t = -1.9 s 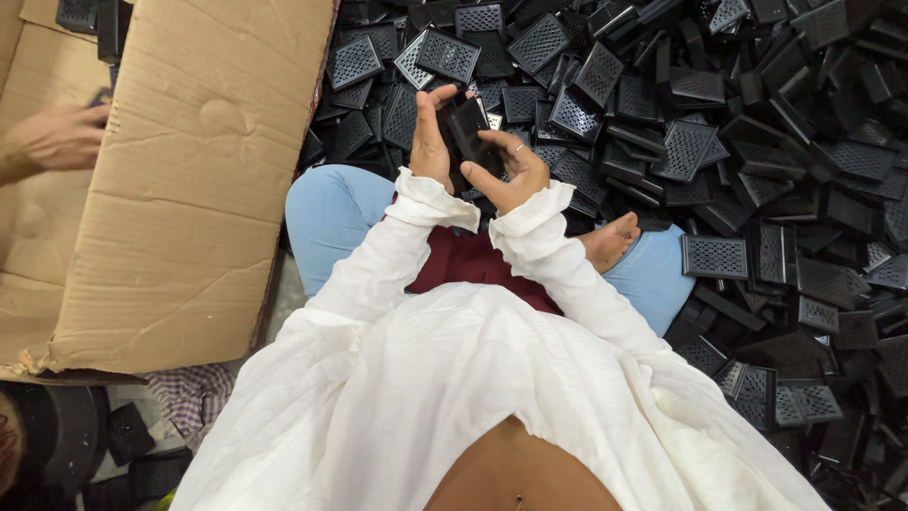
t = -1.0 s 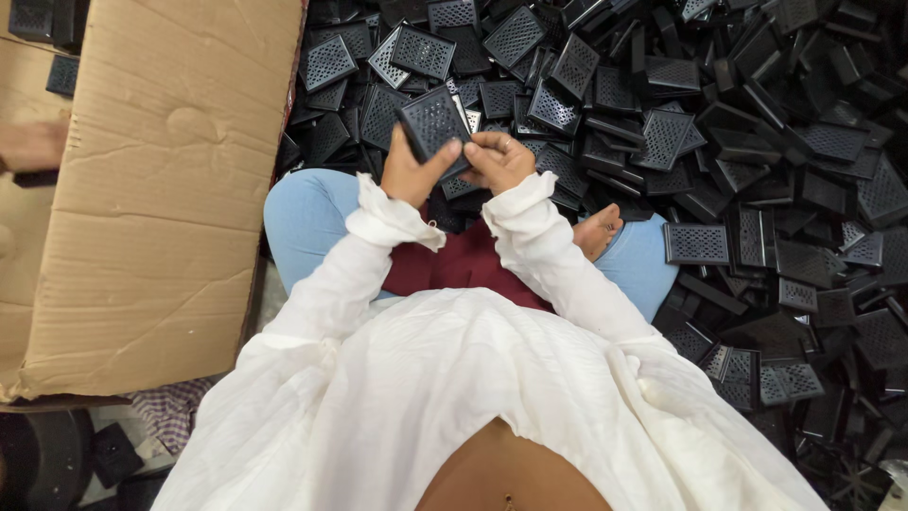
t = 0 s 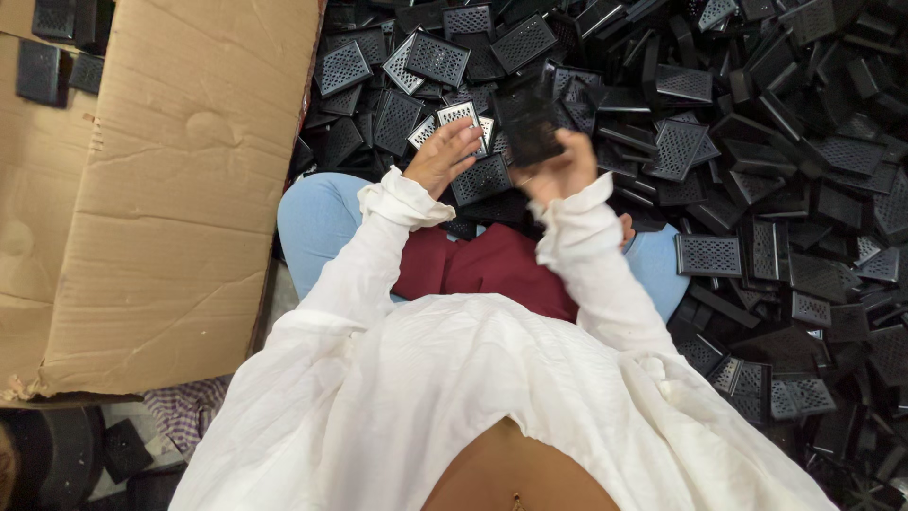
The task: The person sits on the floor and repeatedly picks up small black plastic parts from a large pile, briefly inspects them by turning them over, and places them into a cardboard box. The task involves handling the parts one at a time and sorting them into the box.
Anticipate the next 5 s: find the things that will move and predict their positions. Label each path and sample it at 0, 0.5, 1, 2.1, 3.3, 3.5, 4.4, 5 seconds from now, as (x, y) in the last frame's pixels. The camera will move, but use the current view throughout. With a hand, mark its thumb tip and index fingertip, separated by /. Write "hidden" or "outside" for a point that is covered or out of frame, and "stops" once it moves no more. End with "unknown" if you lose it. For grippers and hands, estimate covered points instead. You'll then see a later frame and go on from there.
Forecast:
black plastic case: (528, 128) (379, 153) (466, 128) (436, 143) hidden hidden hidden hidden
perforated black plastic tray: (460, 122) (456, 121) (471, 127) (436, 143) hidden hidden hidden hidden
black plastic case: hidden hidden hidden hidden hidden (617, 60) (468, 154) (470, 146)
left hand: (462, 134)/(472, 121) (361, 114)/(349, 108) (460, 111)/(467, 108) (412, 102)/(433, 86) (315, 106)/(316, 101) (397, 122)/(400, 119) (414, 108)/(460, 110) (421, 116)/(470, 108)
right hand: (563, 133)/(533, 124) (441, 160)/(458, 129) (475, 137)/(489, 108) (477, 163)/(463, 149) (624, 96)/(654, 72) (605, 109)/(628, 93) (465, 178)/(490, 137) (461, 168)/(477, 134)

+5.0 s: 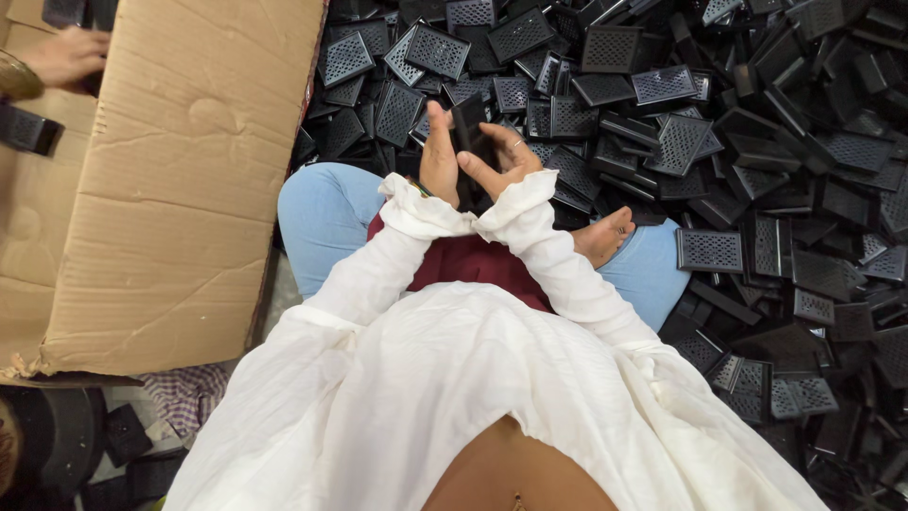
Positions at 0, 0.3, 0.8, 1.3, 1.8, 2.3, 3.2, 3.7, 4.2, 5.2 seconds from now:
black plastic case: (471, 138) (466, 136) (468, 134) (458, 113) (137, 71) hidden hidden hidden hidden hidden
black plastic case: hidden hidden hidden hidden hidden hidden (614, 133) (446, 136) (459, 148) (440, 156)
perforated black plastic tray: hidden hidden hidden hidden hidden hidden (431, 103) (434, 132) (452, 147) (440, 156)
left hand: (422, 107)/(472, 100) (409, 94)/(463, 85) (448, 110)/(465, 95) (469, 137)/(454, 106) (120, 42)/(147, 56) (404, 117)/(408, 111) (440, 100)/(424, 94) (378, 88)/(421, 70) (388, 94)/(445, 85) (427, 123)/(438, 98)
right hand: (461, 160)/(479, 126) (468, 163)/(485, 129) (459, 170)/(475, 134) (498, 145)/(497, 131) (644, 101)/(654, 78) (617, 137)/(607, 124) (603, 148)/(629, 114) (452, 167)/(466, 135) (456, 182)/(467, 144) (476, 179)/(459, 162)

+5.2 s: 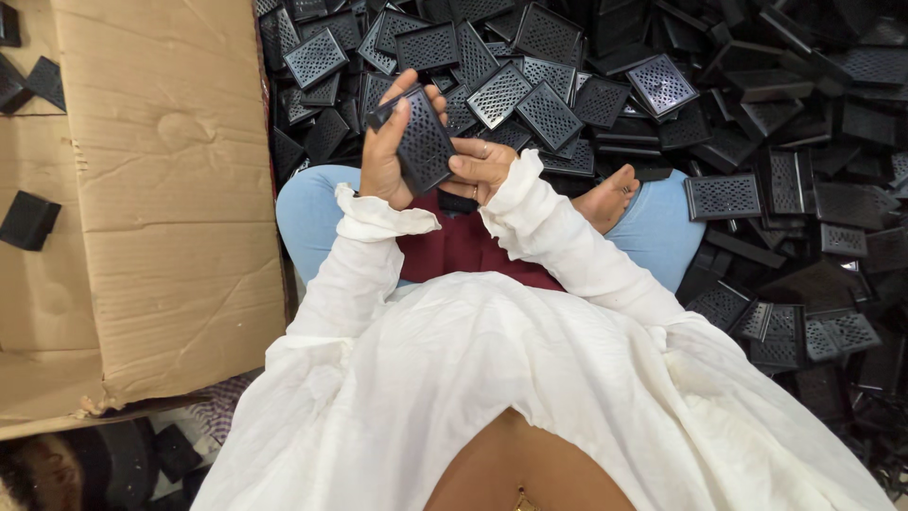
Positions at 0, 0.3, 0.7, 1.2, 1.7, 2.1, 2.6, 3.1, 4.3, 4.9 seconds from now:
black plastic case: (417, 139) (344, 114) (41, 182) hidden hidden hidden hidden hidden hidden hidden
perforated black plastic tray: (417, 139) (344, 114) (41, 182) hidden hidden hidden hidden hidden hidden hidden
black plastic case: hidden hidden hidden (584, 95) (434, 117) (454, 117) (431, 122) hidden hidden hidden
black plastic case: hidden hidden hidden hidden hidden hidden hidden hidden (652, 74) (466, 100)
left hand: (400, 107)/(409, 79) (371, 133)/(349, 119) (343, 116)/(329, 112) (487, 162)/(453, 92) (356, 84)/(410, 59) (399, 89)/(438, 66) (432, 104)/(436, 86) (102, 144)/(127, 125) (542, 161)/(532, 147) (447, 109)/(450, 76)
right hand: (462, 158)/(443, 143) (491, 147)/(490, 123) (541, 146)/(564, 105) (567, 131)/(598, 95) (449, 144)/(461, 105) (449, 157)/(462, 116) (470, 142)/(467, 125) (650, 121)/(655, 102) (662, 90)/(659, 81) (470, 143)/(484, 112)

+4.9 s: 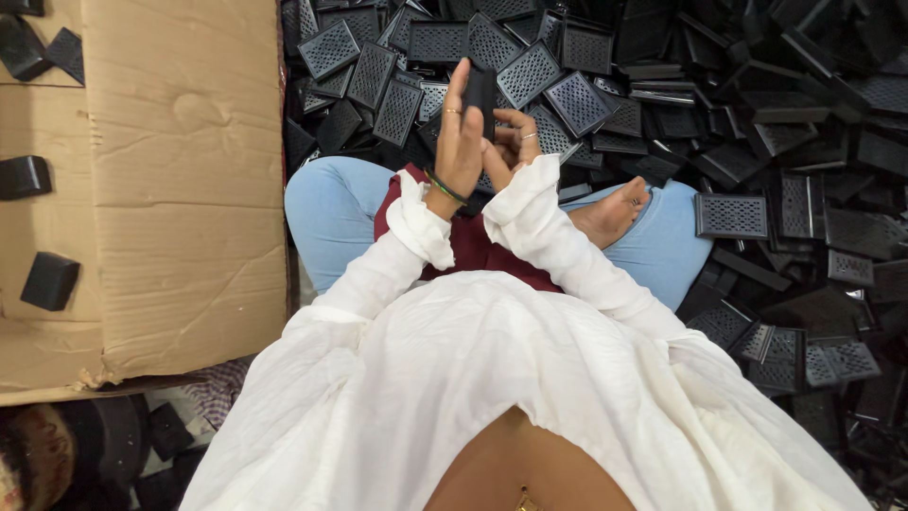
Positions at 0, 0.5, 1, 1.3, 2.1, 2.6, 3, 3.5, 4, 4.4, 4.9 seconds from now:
black plastic case: (480, 102) (475, 115) (452, 103) (447, 122) (427, 141) hidden hidden hidden hidden hidden hidden
black plastic case: hidden hidden hidden hidden hidden hidden hidden (432, 136) (390, 134) (468, 118) (472, 129)
left hand: (461, 110)/(465, 76) (419, 75)/(470, 60) (459, 99)/(475, 86) (427, 95)/(468, 72) (416, 152)/(406, 137) (145, 121)/(111, 109) (440, 126)/(425, 97) (457, 136)/(423, 81) (332, 96)/(385, 77) (414, 89)/(457, 64) (450, 111)/(464, 79)
right hand: (481, 146)/(498, 115) (473, 165)/(490, 120) (471, 165)/(479, 121) (491, 146)/(473, 127) (500, 114)/(496, 103) (748, 139)/(765, 134) (592, 106)/(598, 89) (501, 109)/(511, 77) (490, 166)/(493, 135) (459, 148)/(473, 105) (458, 159)/(475, 112)

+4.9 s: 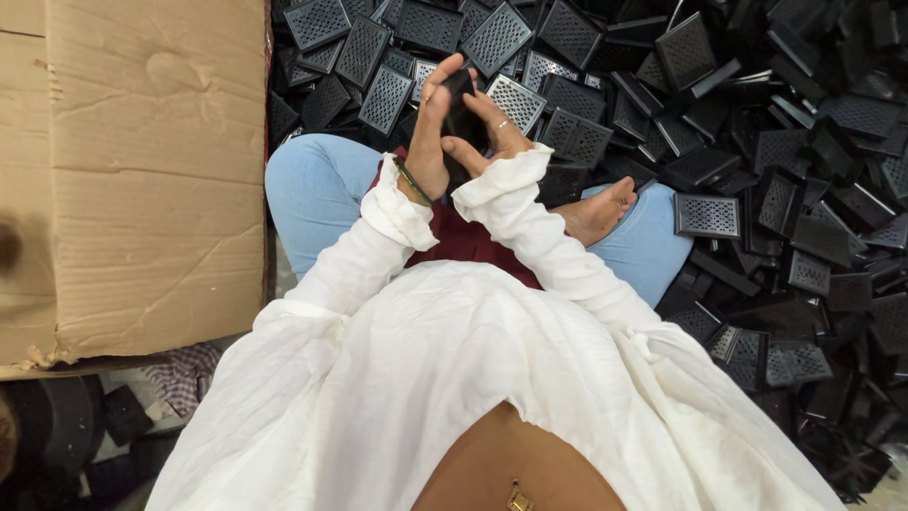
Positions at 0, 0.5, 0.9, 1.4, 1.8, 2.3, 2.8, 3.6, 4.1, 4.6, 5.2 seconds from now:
black plastic case: (461, 116) (443, 109) (87, 50) hidden hidden hidden hidden hidden hidden hidden hidden
black plastic case: hidden hidden (570, 107) (570, 107) (595, 123) (360, 98) (488, 105) (456, 115) (440, 109) (149, 59) hidden
left hand: (440, 96)/(456, 65) (431, 85)/(448, 72) (86, 46)/(128, 27) (533, 187)/(546, 158) (525, 186)/(540, 132) (357, 96)/(345, 48) (481, 94)/(484, 95) (438, 80)/(456, 62) (434, 85)/(435, 42) (137, 46)/(135, 12) (464, 128)/(461, 111)
right hand: (445, 146)/(465, 100) (481, 131)/(471, 121) (557, 138)/(575, 102) (570, 133)/(585, 112) (596, 126)/(618, 109) (494, 126)/(488, 97) (482, 132)/(505, 94) (445, 159)/(463, 116) (482, 125)/(474, 109) (535, 143)/(545, 102) (496, 161)/(500, 139)

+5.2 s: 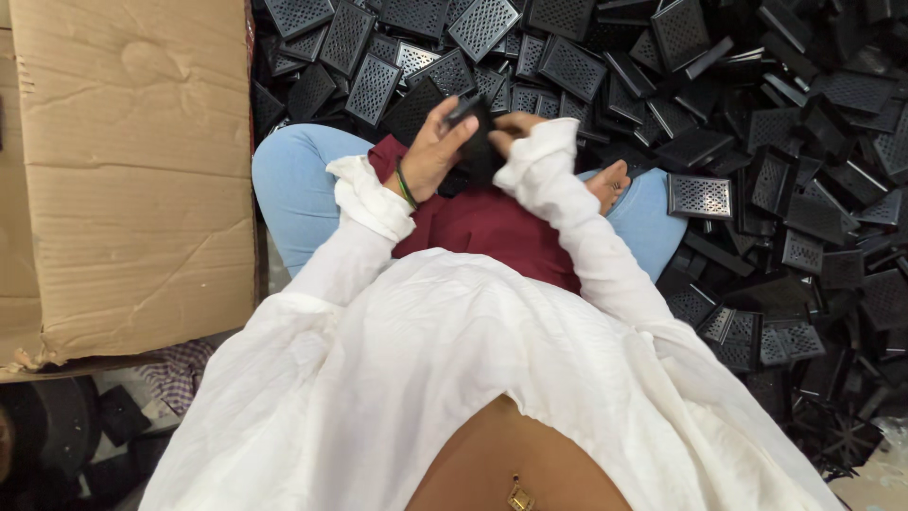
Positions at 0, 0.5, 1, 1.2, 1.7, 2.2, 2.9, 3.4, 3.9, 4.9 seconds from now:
black plastic case: (472, 136) (337, 109) (450, 100) (448, 106) (444, 100) (421, 96) hidden hidden hidden hidden
black plastic case: hidden hidden hidden hidden hidden hidden (699, 60) (508, 98) (204, 52) (432, 108)
left hand: (461, 114)/(456, 96) (262, 57)/(317, 51) (386, 59)/(442, 41) (383, 62)/(442, 47) (415, 71)/(440, 51) (401, 63)/(420, 47) (60, 64)/(93, 50) (449, 101)/(467, 100) (192, 14)/(209, 2) (370, 63)/(421, 49)
right hand: (494, 148)/(498, 124) (484, 167)/(474, 142) (439, 128)/(458, 84) (439, 130)/(454, 87) (432, 137)/(447, 89) (464, 113)/(448, 102) (651, 78)/(670, 61) (519, 123)/(527, 100) (489, 147)/(507, 114) (430, 140)/(448, 90)

